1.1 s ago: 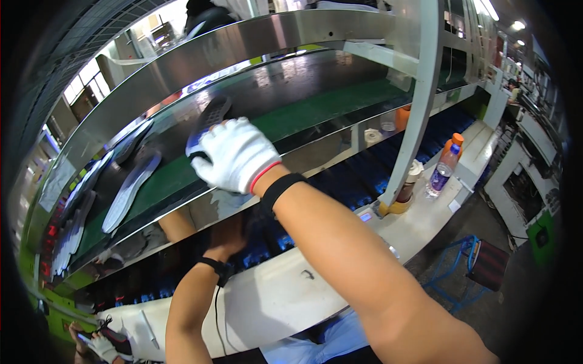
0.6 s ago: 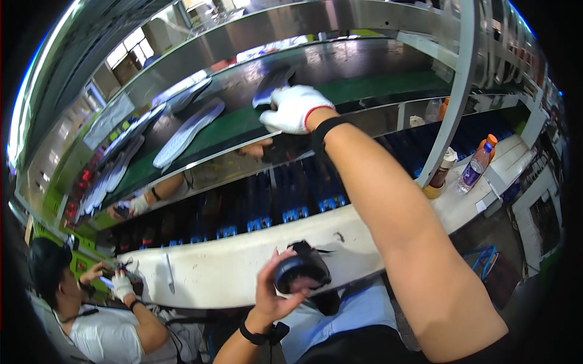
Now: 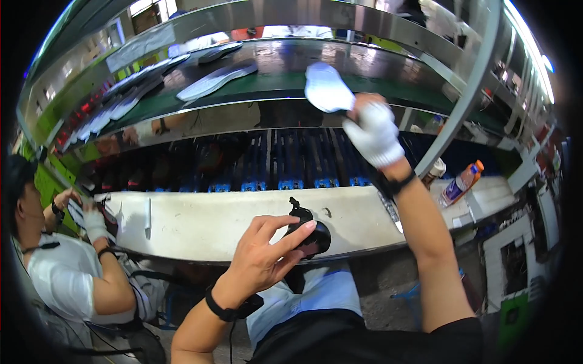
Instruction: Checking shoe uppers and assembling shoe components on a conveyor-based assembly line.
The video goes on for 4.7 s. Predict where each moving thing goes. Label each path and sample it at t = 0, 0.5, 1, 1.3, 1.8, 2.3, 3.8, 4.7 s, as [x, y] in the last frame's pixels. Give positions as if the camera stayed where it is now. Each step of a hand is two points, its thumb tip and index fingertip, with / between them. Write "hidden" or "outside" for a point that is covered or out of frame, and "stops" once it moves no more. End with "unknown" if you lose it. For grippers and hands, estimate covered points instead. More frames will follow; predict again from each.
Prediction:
white shoe sole with black tread: [332, 92] [330, 262] [307, 279] [303, 288] [254, 284] [239, 283] [275, 288] [303, 286]
black shoe upper with red trim: [308, 232] [295, 237] [295, 241] [294, 248] [261, 254] [239, 261] [280, 255] [300, 256]
left hand: [293, 252]/[312, 223] [285, 258]/[273, 248] [302, 288]/[279, 277] [298, 293]/[271, 284] [255, 297]/[220, 237] [217, 289]/[207, 264] [293, 296]/[272, 270] [290, 284]/[279, 254]
right hand: [347, 120]/[353, 114] [349, 260]/[342, 245] [309, 290]/[324, 271] [305, 294]/[323, 276] [257, 291]/[282, 283] [271, 284]/[282, 271] [284, 315]/[289, 265] [307, 296]/[327, 264]

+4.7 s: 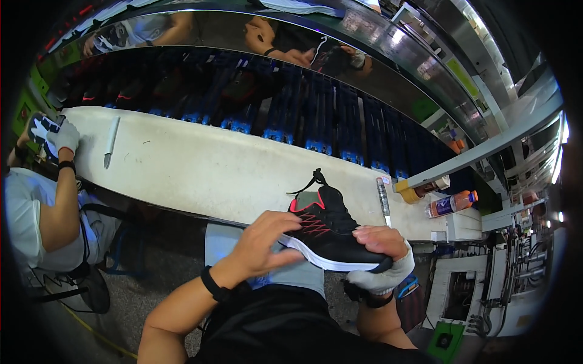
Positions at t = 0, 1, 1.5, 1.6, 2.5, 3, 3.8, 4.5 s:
white shoe sole with black tread: [326, 263] [304, 170] [294, 173] [296, 173] [295, 151] [308, 164] [341, 244] [222, 277]
black shoe upper with red trim: [328, 230] [273, 175] [269, 168] [272, 168] [244, 169] [279, 169] [320, 205] [222, 236]
left hand: [298, 256]/[297, 222] [266, 199]/[279, 130] [264, 186]/[266, 122] [266, 183]/[271, 120] [236, 180]/[231, 118] [275, 176]/[280, 116] [298, 242]/[361, 190] [221, 288]/[216, 237]
right hand: [340, 277]/[368, 245] [339, 152]/[327, 128] [291, 138]/[306, 111] [297, 135]/[311, 110] [330, 123]/[310, 106] [319, 133]/[315, 104] [314, 267]/[365, 214] [235, 273]/[257, 224]

